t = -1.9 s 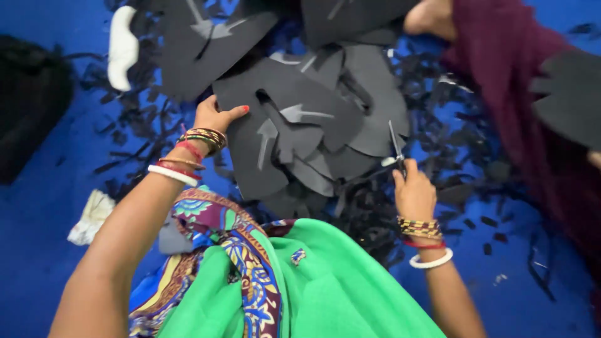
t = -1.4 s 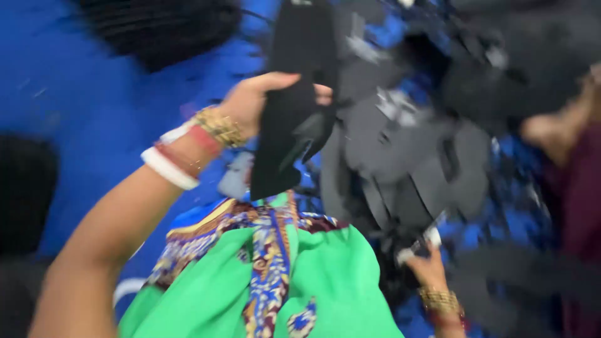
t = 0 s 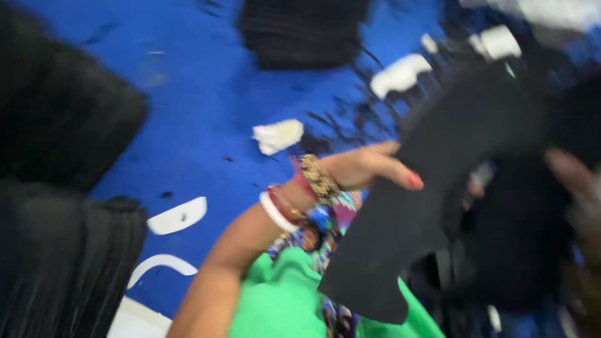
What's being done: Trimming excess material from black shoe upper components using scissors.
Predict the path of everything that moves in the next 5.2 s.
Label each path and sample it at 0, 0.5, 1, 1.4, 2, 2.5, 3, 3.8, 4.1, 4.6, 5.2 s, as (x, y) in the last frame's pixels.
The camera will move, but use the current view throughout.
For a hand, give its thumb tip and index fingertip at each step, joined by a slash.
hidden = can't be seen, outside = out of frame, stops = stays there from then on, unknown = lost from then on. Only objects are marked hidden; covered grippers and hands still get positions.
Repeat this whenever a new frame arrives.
metal scissors with black handles: hidden (439, 224) (438, 217) (444, 219) (433, 226) (427, 246) (421, 254) (489, 234) (428, 203) (424, 200) (434, 220)
black notched shoe upper: (441, 178) (393, 122) (409, 130) (403, 135) (405, 144) (413, 164) (407, 168) (415, 110) (396, 114) (391, 119) (402, 138)
left hand: (412, 180)/(444, 178) (378, 111)/(413, 107) (386, 114)/(426, 130) (387, 110)/(428, 127) (390, 115)/(428, 132) (408, 133)/(427, 172) (406, 136)/(422, 178) (405, 133)/(427, 120) (393, 142)/(416, 114) (390, 164)/(414, 133) (379, 149)/(413, 147)

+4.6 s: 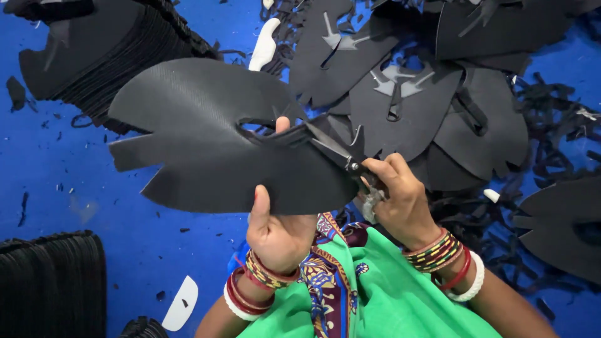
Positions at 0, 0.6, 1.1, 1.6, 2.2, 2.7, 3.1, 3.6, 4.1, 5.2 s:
metal scissors with black handles: (353, 165) (376, 175) (371, 170) (395, 159) (366, 151) (340, 165) (344, 154) (417, 180) (404, 182) (386, 146)
black notched shoe upper: (235, 141) (267, 143) (284, 141) (274, 137) (363, 197) (354, 185) (345, 173) (333, 158) (340, 149) (334, 131)
left hand: (259, 182)/(277, 129) (248, 171)/(290, 139) (276, 185)/(302, 142) (265, 158)/(280, 119) (344, 217)/(342, 174) unknown
right hand: (365, 187)/(366, 161) (396, 176)/(395, 160) (395, 176)/(389, 156) (383, 197)/(391, 170) (366, 194)/(373, 165) (369, 204)/(366, 176) (373, 183)/(374, 164) (409, 207)/(425, 172) (419, 189)/(419, 171) (371, 175)/(391, 147)

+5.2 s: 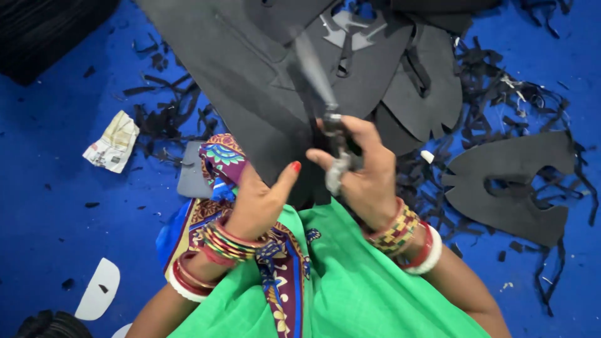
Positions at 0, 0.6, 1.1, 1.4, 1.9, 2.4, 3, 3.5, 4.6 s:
metal scissors with black handles: (332, 120) (340, 151) (334, 157) (332, 153) (357, 145) (363, 104) (298, 128) (340, 102) (342, 70)
black notched shoe upper: (272, 99) (247, 105) (257, 106) (244, 105) (239, 100) (239, 108) (261, 131) (263, 134) (308, 102)
left hand: (295, 164)/(295, 140) (269, 149)/(272, 118) (277, 157)/(282, 132) (282, 152)/(284, 124) (277, 148)/(278, 118) (303, 164)/(298, 141) (314, 160)/(321, 143) (307, 155)/(319, 137) (327, 147)/(330, 129)
right hand: (314, 153)/(337, 122) (330, 181)/(346, 147) (348, 167)/(351, 148) (352, 167)/(348, 149) (363, 168)/(365, 145) (338, 152)/(360, 114) (340, 156)/(328, 123) (333, 131)/(342, 110) (343, 113)/(358, 84)

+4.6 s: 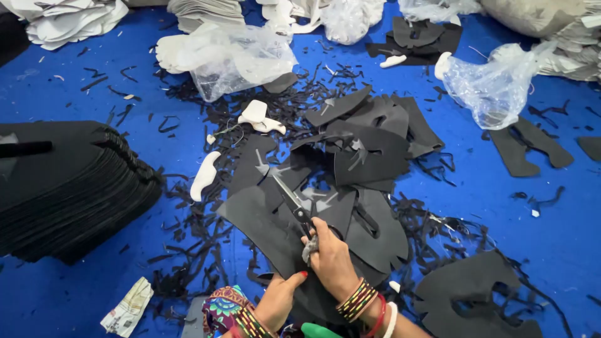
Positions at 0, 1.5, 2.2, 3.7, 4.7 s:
metal scissors with black handles: (300, 213) (323, 242) (304, 270) (305, 268) hidden
black notched shoe upper: (282, 239) (242, 231) (212, 241) (226, 244) hidden
left hand: (302, 275)/(303, 259) (256, 255)/(262, 241) (236, 271)/(251, 244) (258, 305)/(262, 285) unknown
right hand: (306, 243)/(313, 221) (325, 270)/(320, 239) (332, 292)/(316, 264) (324, 284)/(320, 259) (328, 311)/(325, 288)

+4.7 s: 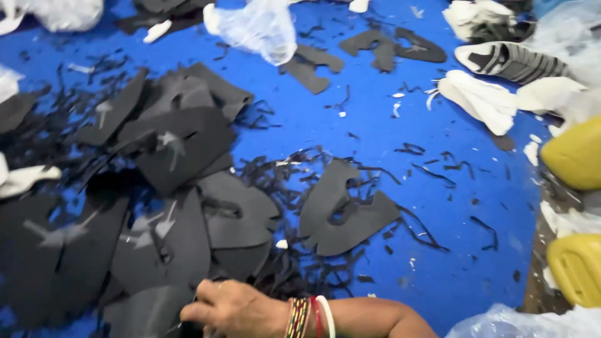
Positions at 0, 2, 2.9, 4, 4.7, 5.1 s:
metal scissors with black handles: hidden outside (169, 293) (175, 284) (186, 294) (192, 291)
black notched shoe upper: hidden (156, 308) outside outside outside outside
right hand: (210, 333)/(192, 317) outside/(203, 337) (204, 296)/(177, 284) (203, 285)/(185, 274) (210, 287)/(194, 281) (219, 292)/(198, 279)

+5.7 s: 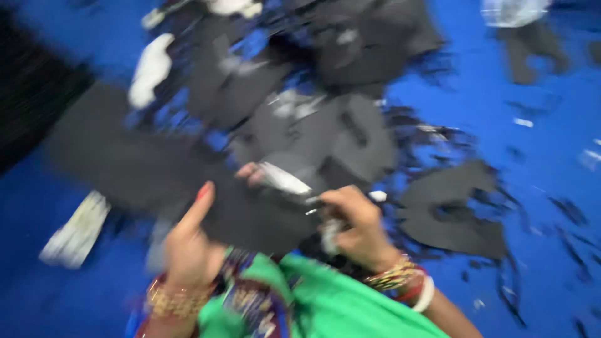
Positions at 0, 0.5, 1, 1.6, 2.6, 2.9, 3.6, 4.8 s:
metal scissors with black handles: (311, 201) (287, 189) (260, 176) (263, 174) (285, 198) (284, 196) (271, 187) (288, 164)
black notched shoe upper: (183, 183) (191, 190) (197, 196) (199, 173) (184, 173) (181, 178) (175, 191) hidden
right hand: (322, 225)/(321, 199) (304, 202)/(294, 188) (285, 203)/(278, 178) (270, 205)/(268, 184) (304, 211)/(299, 190) (307, 207)/(296, 191) (287, 210)/(285, 178) (296, 189)/(303, 166)

